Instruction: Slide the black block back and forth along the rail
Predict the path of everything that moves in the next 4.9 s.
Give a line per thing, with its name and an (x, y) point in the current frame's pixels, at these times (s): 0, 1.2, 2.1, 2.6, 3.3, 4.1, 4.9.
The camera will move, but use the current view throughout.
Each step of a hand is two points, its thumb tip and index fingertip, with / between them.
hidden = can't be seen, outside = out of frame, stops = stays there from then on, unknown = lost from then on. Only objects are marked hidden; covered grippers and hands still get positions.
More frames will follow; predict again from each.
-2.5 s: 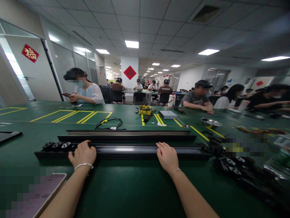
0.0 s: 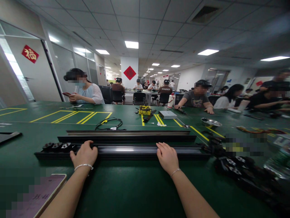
left hand: (94, 146)/(93, 143) (95, 145)/(91, 144) (97, 145)/(93, 144) (98, 145)/(93, 144) (99, 145)/(94, 144) stops

